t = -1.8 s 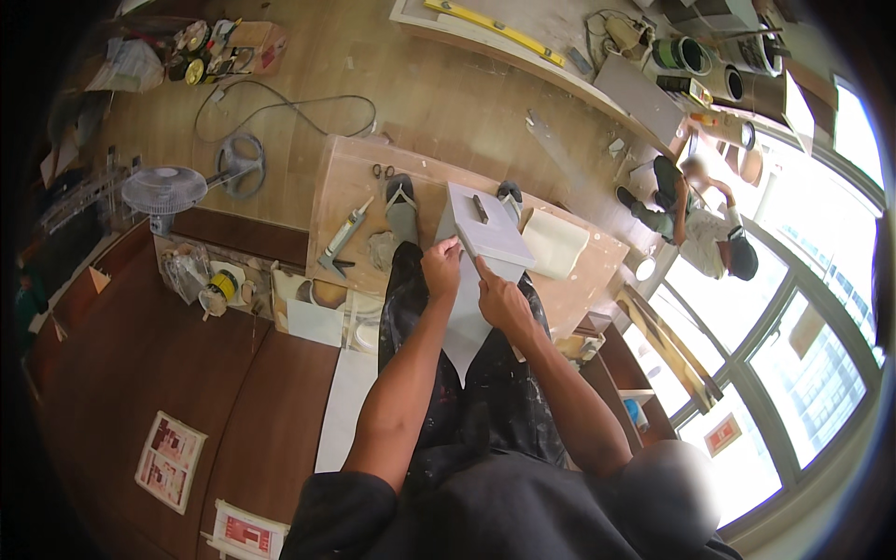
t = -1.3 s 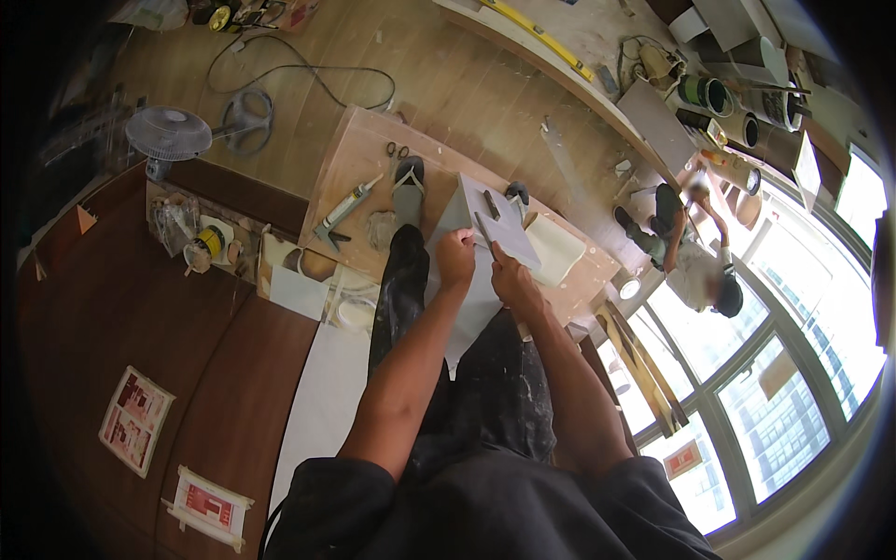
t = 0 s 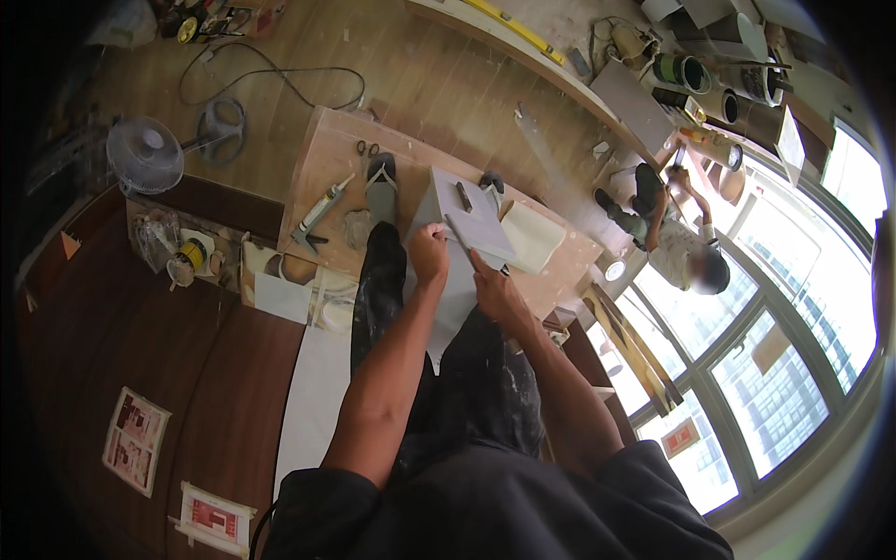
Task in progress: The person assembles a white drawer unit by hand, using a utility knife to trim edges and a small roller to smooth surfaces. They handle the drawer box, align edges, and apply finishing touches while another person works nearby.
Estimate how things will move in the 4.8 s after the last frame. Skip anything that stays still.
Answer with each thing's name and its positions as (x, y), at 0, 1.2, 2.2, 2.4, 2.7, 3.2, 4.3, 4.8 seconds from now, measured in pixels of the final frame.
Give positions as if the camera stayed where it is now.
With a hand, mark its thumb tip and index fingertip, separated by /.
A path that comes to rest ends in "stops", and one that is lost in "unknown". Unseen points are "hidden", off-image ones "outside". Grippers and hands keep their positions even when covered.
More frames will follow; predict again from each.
metal hand file with wooden handle: (468, 249) (486, 255) (454, 242) (460, 240) (463, 237) (459, 237) (464, 248) (491, 243)
left hand: (440, 231)/(439, 226) (438, 227)/(437, 222) (445, 254)/(437, 224) (442, 256)/(442, 225) (437, 262)/(441, 231) (433, 261)/(439, 232) stops
right hand: (480, 276)/(479, 250) (499, 279)/(498, 255) (459, 267)/(462, 242) (461, 257)/(463, 233) (462, 251)/(463, 230) (458, 258)/(462, 235) (467, 276)/(469, 254) (490, 263)/(495, 245)

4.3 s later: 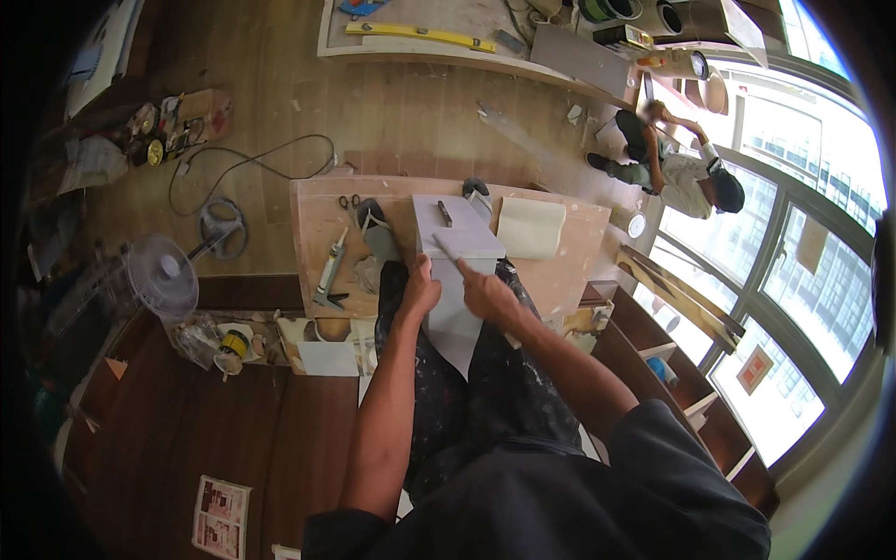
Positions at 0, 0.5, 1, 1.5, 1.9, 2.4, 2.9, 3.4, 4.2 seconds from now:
metal hand file with wooden handle: (458, 262) (483, 248) (465, 264) (531, 266) (560, 283) (560, 272) (539, 263) (455, 266) (451, 255)
left hand: (432, 279)/(424, 253) (432, 280)/(423, 252) (428, 283)/(420, 257) (425, 275)/(414, 251) (451, 275)/(453, 242) (432, 277)/(435, 245) (513, 289)/(517, 261) (433, 286)/(418, 254) (433, 290)/(418, 256)
right hand: (469, 287)/(465, 266) (489, 267)/(489, 248) (479, 289)/(472, 267) (530, 276)/(526, 267) (562, 299)/(562, 283) (560, 289)/(562, 270) (542, 279)/(544, 254) (463, 292)/(462, 264) (457, 277)/(455, 251)

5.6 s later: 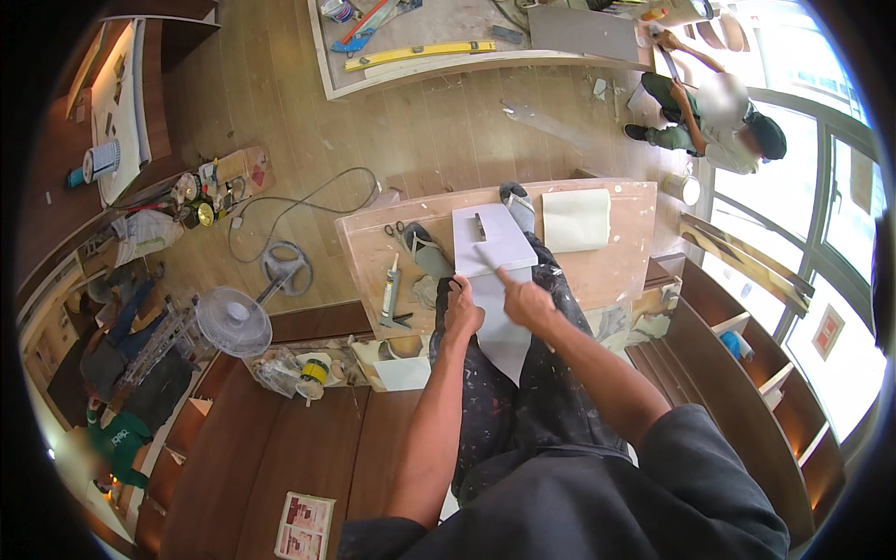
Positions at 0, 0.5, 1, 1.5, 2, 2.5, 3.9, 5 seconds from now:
metal hand file with wooden handle: (497, 270) (498, 288) (520, 268) (595, 246) (568, 256) (470, 289) (474, 277) (512, 270)
left hand: (471, 309)/(454, 275) (464, 315)/(451, 282) (463, 306)/(447, 275) (478, 288)/(465, 255) (461, 293)/(464, 261) (470, 303)/(455, 272) (479, 299)/(453, 270) (467, 308)/(450, 275)
right hand: (507, 294)/(503, 269) (514, 314)/(505, 286) (527, 288)/(520, 262) (598, 264)/(597, 246) (578, 281)/(576, 257) (486, 316)/(478, 284) (479, 295)/(475, 270) (524, 290)/(520, 266)

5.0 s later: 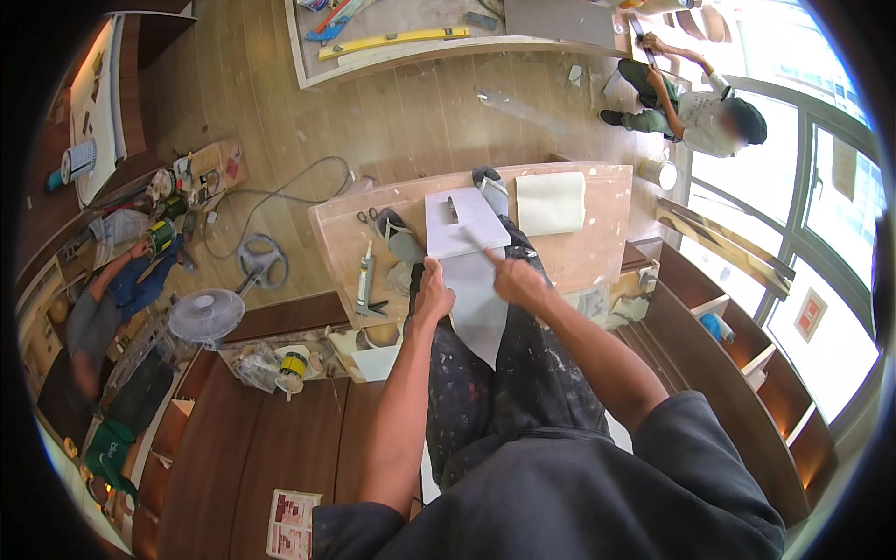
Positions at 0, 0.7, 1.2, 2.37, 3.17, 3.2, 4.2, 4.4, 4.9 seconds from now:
metal hand file with wooden handle: (489, 253) (516, 247) (494, 256) (565, 246) (552, 242) (552, 240) (471, 245) (455, 257) (458, 232)
left hand: (444, 294)/(426, 261) (447, 291)/(425, 259) (446, 290)/(426, 261) (485, 263)/(491, 233) (423, 271)/(418, 261) (424, 270)/(419, 260) (456, 270)/(444, 262) (474, 270)/(457, 262) (471, 281)/(456, 271)
right hand: (501, 273)/(496, 250) (527, 278)/(523, 248) (510, 277)/(503, 249) (569, 263)/(569, 242) (555, 265)/(557, 240) (553, 264)/(556, 239) (494, 260)/(482, 237) (472, 263)/(457, 248) (479, 246)/(463, 228)

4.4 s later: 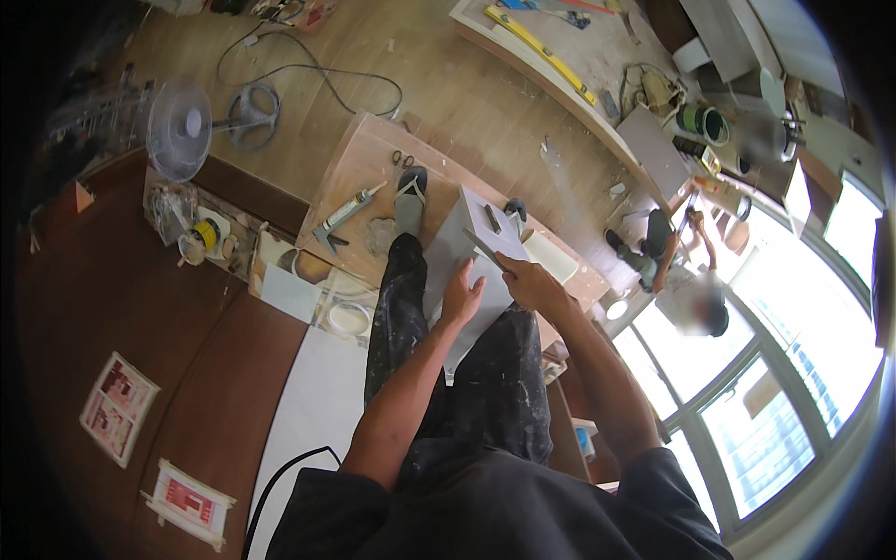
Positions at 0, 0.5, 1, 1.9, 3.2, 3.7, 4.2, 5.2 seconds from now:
metal hand file with wooden handle: (494, 258) (503, 238) (489, 261) (493, 263) (492, 267) (527, 221) (560, 252) (486, 262)
left hand: (482, 276)/(468, 258) (471, 282)/(458, 264) (504, 283)/(483, 256) (492, 272)/(482, 253) (496, 278)/(481, 258) (499, 266)/(479, 240) (477, 272)/(470, 243) (451, 275)/(441, 254)
right hand: (507, 273)/(498, 251) (515, 263)/(507, 238) (504, 291)/(495, 261) (499, 288)/(497, 256) (497, 291)/(497, 268) (531, 249)/(528, 217) (565, 281)/(566, 252) (512, 300)/(495, 265)

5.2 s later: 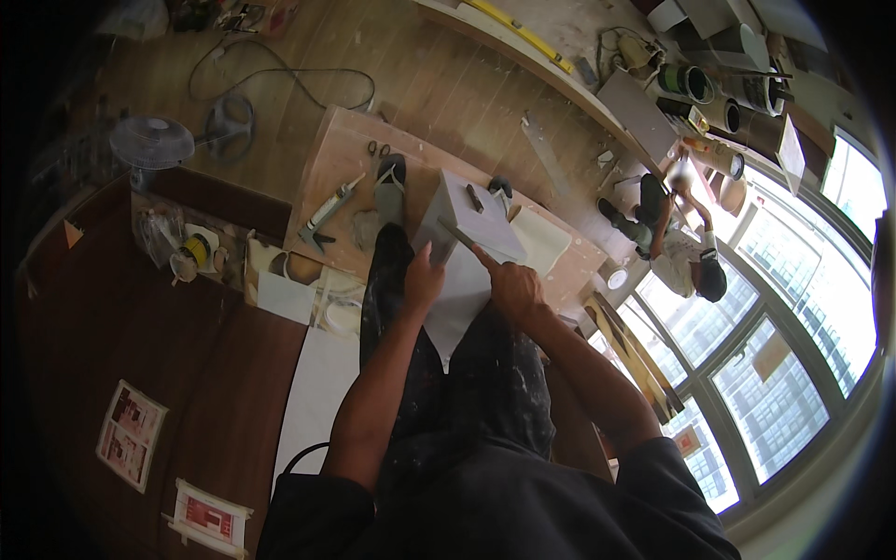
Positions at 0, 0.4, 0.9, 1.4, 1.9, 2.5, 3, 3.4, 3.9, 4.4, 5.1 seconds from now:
metal hand file with wooden handle: (470, 245) (486, 229) (468, 241) (476, 237) (515, 203) (554, 271) (502, 286) (499, 268) (502, 256) stops
left hand: (438, 262)/(426, 241) (450, 252)/(439, 234) (470, 238)/(484, 242) (470, 230)/(484, 234) (457, 235)/(444, 218) (443, 245)/(436, 217) (492, 247)/(489, 239) (482, 241)/(478, 229) stops
right hand: (501, 282)/(480, 247) (506, 265)/(491, 229) (496, 275)/(480, 245) (491, 264)/(479, 237) (517, 234)/(521, 202) (542, 291)/(555, 274) (498, 297)/(502, 281) (483, 285)/(504, 269) (484, 274)/(501, 259) (489, 267)/(504, 255) (488, 266)/(501, 252)

